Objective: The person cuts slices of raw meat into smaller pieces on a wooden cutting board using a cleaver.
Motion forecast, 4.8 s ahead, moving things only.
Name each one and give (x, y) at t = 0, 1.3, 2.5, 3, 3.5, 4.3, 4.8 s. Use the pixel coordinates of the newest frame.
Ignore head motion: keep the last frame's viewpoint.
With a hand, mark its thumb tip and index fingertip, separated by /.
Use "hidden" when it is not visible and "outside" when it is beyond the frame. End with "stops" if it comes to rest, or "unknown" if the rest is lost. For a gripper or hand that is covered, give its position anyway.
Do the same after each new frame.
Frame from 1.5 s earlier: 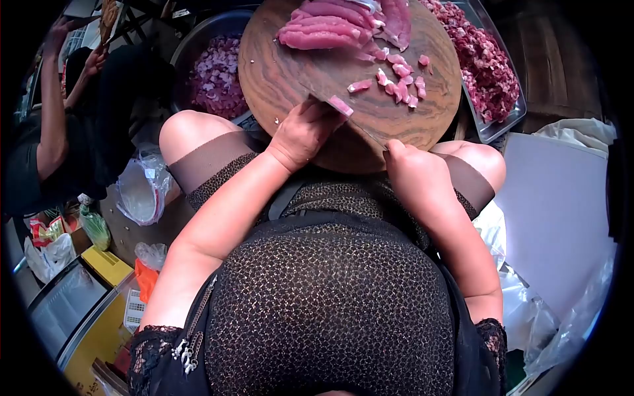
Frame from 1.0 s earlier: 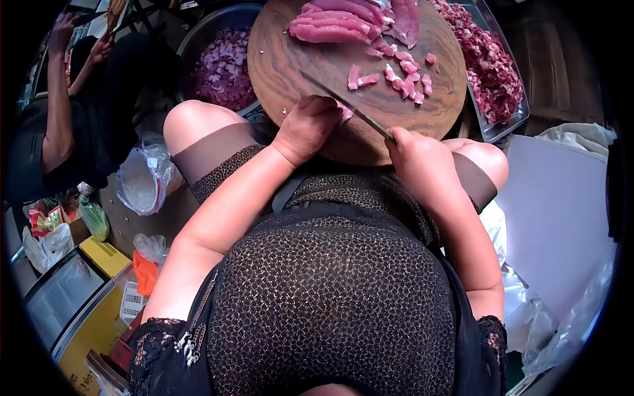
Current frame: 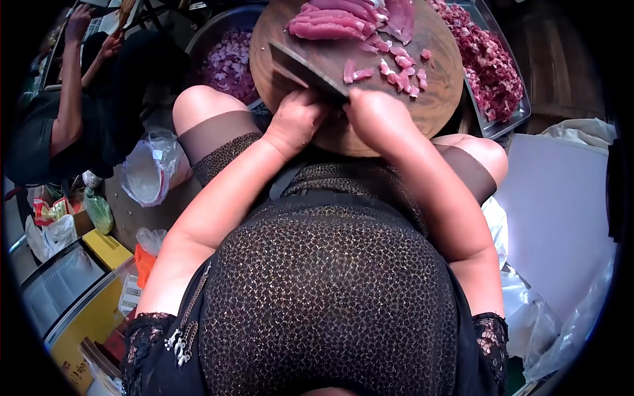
cleaver: (309, 73) (371, 116) (366, 89) (366, 94) (354, 78) (345, 95) (343, 98)
raw meat slice: (323, 33) (338, 33) (361, 80) (355, 83) (349, 89) (347, 97) (336, 103)
left hand: (324, 115)/(329, 107) (317, 41)/(314, 32) (357, 97)/(364, 91) (351, 102)/(359, 89) (340, 108)/(349, 97) (336, 110)/(348, 99) (329, 113)/(338, 102)
right hand: (349, 107)/(358, 106) (407, 152)/(415, 150) (399, 125)/(400, 125) (406, 132)/(409, 134) (395, 119)/(401, 121) (386, 135)/(391, 138) (386, 135)/(390, 136)

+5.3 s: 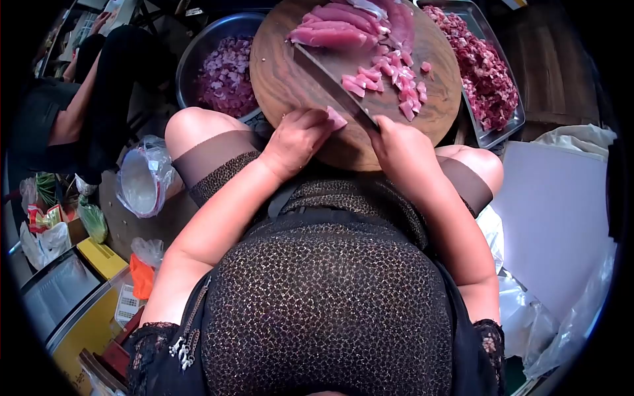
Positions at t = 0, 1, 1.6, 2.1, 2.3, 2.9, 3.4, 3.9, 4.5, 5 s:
cleaver: (335, 87) (309, 114) (312, 121) (382, 94) (409, 98) (410, 95) (389, 97) (351, 68) (351, 85) (360, 99)
raw meat slice: (334, 120) (318, 125) (317, 131) hidden hidden hidden hidden hidden hidden hidden
raw meat slice: (327, 38) (327, 38) (327, 38) (327, 38) (334, 36) (357, 70) (355, 93) (358, 88) (354, 102) (354, 104)
left hand: (328, 133)/(337, 122) (321, 131)/(329, 122) (313, 132)/(323, 125) (331, 105)/(330, 97) (353, 46)/(359, 36) (352, 65)/(354, 57) (349, 113)/(358, 101) (361, 105)/(370, 92) (355, 113)/(361, 99) (355, 115)/(363, 102)
right hand: (372, 133)/(377, 128) (348, 141)/(354, 142) (354, 155)/(359, 156) (409, 136)/(412, 132) (429, 143)/(430, 141) (426, 131)/(427, 134) (420, 142)/(419, 133) (390, 108)/(393, 110) (397, 126)/(395, 124) (404, 133)/(403, 135)

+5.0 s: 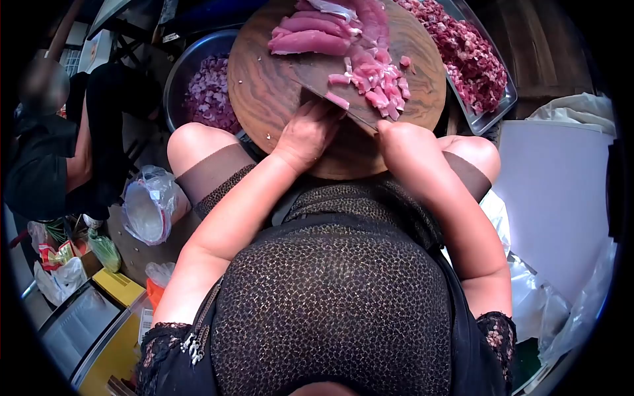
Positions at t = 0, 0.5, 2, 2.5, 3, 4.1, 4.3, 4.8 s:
cleaver: (339, 109) (337, 114) (308, 92) (291, 102) (291, 119) (298, 140) (266, 122) (388, 90)
raw meat slice: (336, 112) (332, 114) (319, 128) (316, 135) (317, 133) hidden hidden hidden
left hand: (337, 124)/(343, 110) (331, 130)/(338, 117) (315, 141)/(322, 129) (312, 142)/(319, 133) (307, 144)/(313, 135) (294, 154)/(300, 148) (298, 160)/(302, 149) (334, 83)/(352, 68)
right hand: (387, 137)/(387, 139) (389, 144)/(389, 147) (351, 130)/(359, 129) (334, 135)/(338, 131) (337, 150)/(345, 148) (345, 170)/(351, 167) (312, 151)/(316, 146) (409, 127)/(412, 124)

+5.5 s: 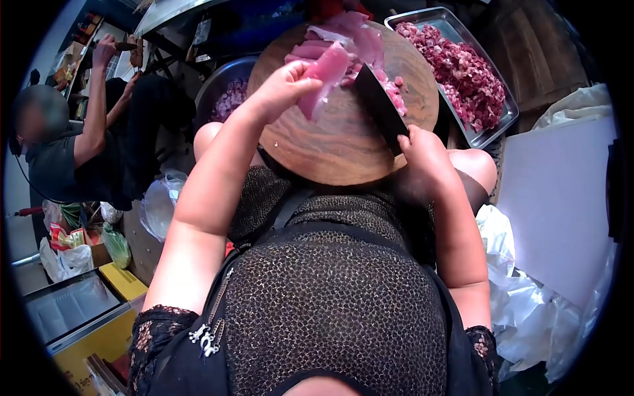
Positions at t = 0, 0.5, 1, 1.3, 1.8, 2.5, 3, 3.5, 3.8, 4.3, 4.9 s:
cleaver: (380, 108) (349, 114) (328, 99) (326, 104) (312, 88) (314, 93) (302, 105) (322, 130) (306, 99) (295, 105) (290, 117)
raw meat slice: (323, 77) (331, 116) (333, 121) (330, 119) (330, 123) (324, 124) (327, 131) (324, 134) (318, 134) (316, 134) (311, 140)
left hand: (324, 84)/(324, 74) (325, 135)/(333, 124) (330, 132)/(336, 120) (328, 136)/(334, 122) (328, 132)/(332, 119) (325, 133)/(328, 121) (323, 138)/(326, 129) (316, 141)/(321, 131) (313, 144)/(317, 133) (313, 145)/(316, 134) (309, 149)/(313, 138)
right hand: (401, 136)/(406, 136) (383, 145)/(383, 139) (362, 131)/(363, 133) (364, 131)/(369, 132) (345, 119)/(350, 116) (351, 121)/(354, 122) (343, 129)/(346, 130) (358, 155)/(361, 153) (339, 126)/(345, 126) (329, 133)/(337, 133) (329, 143)/(336, 142)

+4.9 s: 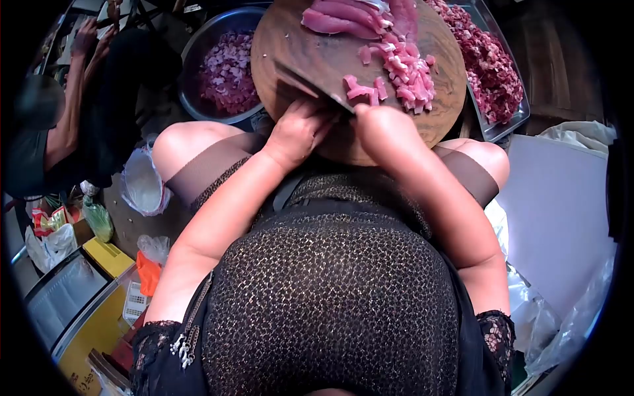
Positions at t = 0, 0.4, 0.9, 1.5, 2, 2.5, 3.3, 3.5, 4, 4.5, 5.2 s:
cleaver: (311, 84) (330, 114) (321, 109) (349, 97) (394, 91) (358, 112) (347, 104) (311, 78) (409, 80) stops
raw meat slice: (330, 112) (325, 115) (322, 120) (319, 125) (350, 109) (347, 114) hidden hidden hidden hidden hidden
raw meat slice: (326, 23) (326, 23) (326, 23) (326, 23) (326, 23) (326, 23) (326, 23) (326, 23) (326, 23) (338, 47) (355, 98)
left hand: (329, 124)/(336, 111) (326, 127)/(334, 112) (318, 134)/(322, 122) (308, 131)/(318, 122) (344, 129)/(355, 112) (342, 119)/(353, 110) (331, 121)/(341, 117) (328, 122)/(334, 114) (355, 51)/(373, 46) (316, 52)/(314, 40) (378, 86)/(393, 33)
right hand: (358, 120)/(365, 120) (381, 152)/(385, 152) (366, 146)/(374, 143) (389, 132)/(395, 126) (416, 139)/(417, 138) (405, 147)/(406, 148) (385, 147)/(395, 147) (347, 119)/(357, 118) (427, 129)/(430, 128) (429, 121)/(433, 123) (426, 122)/(429, 122)

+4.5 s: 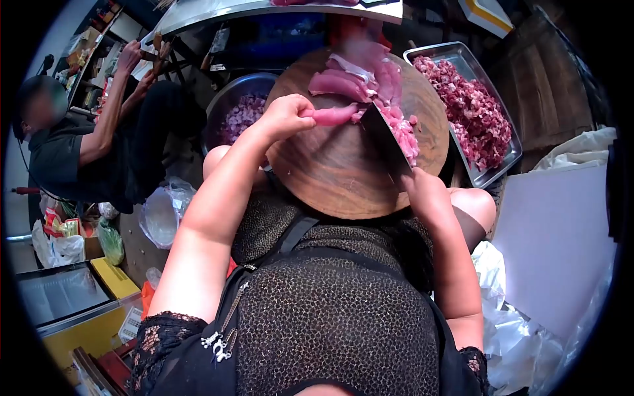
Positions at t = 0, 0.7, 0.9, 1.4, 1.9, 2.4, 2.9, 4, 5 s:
cleaver: (386, 142) (387, 144) (385, 145) (384, 144) (385, 146) (359, 149) (343, 127) (352, 146) (343, 156)
raw meat slice: (331, 116) (329, 160) (329, 169) (338, 156) (338, 164) (351, 152) (351, 151) (348, 156) (343, 165)
left hand: (312, 121)/(311, 110) (340, 149)/(357, 105) (332, 133)/(339, 113) (329, 154)/(332, 145) (329, 180)/(319, 159) (353, 162)/(361, 149) (352, 164)/(361, 151) (345, 170)/(351, 161) (342, 174)/(351, 163)
right hand: (406, 175)/(412, 177) (403, 176)/(409, 176) (403, 178)/(410, 178) (402, 177)/(408, 177) (402, 183)/(405, 180) (390, 183)/(392, 176) (374, 159)/(377, 161) (385, 179)/(389, 175) (379, 186)/(379, 186)

